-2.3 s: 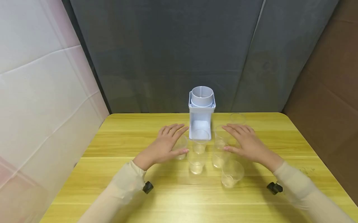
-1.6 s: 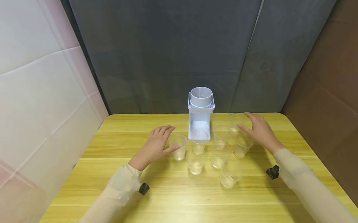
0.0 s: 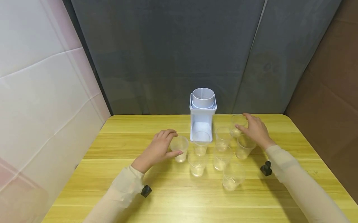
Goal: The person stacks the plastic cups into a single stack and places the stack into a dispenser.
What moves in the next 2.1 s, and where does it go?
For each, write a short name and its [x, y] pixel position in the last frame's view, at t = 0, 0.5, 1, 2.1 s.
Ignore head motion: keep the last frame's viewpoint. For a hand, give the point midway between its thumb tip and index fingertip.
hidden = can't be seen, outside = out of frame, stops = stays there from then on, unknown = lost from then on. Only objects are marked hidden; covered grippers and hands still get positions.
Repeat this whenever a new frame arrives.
clear plastic cup: [238, 126] [237, 126] [237, 125] [240, 117]
right hand: [231, 119] [231, 119] [230, 118] [232, 110]

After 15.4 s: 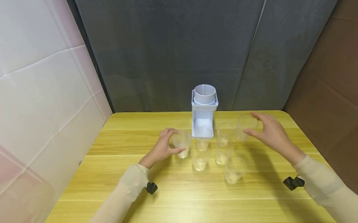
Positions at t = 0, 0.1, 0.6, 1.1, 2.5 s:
clear plastic cup: [246, 127] [246, 126] [244, 124] [235, 124] [211, 131]
right hand: [238, 122] [238, 121] [237, 119] [228, 118] [202, 124]

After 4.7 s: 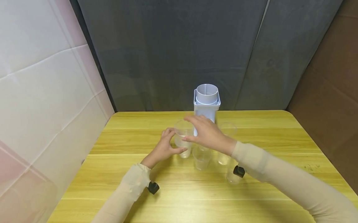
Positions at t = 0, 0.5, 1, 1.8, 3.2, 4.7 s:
clear plastic cup: [185, 133] [184, 140] [184, 142] stops
right hand: [176, 128] [175, 133] [175, 135] [176, 137] [181, 133] [215, 118]

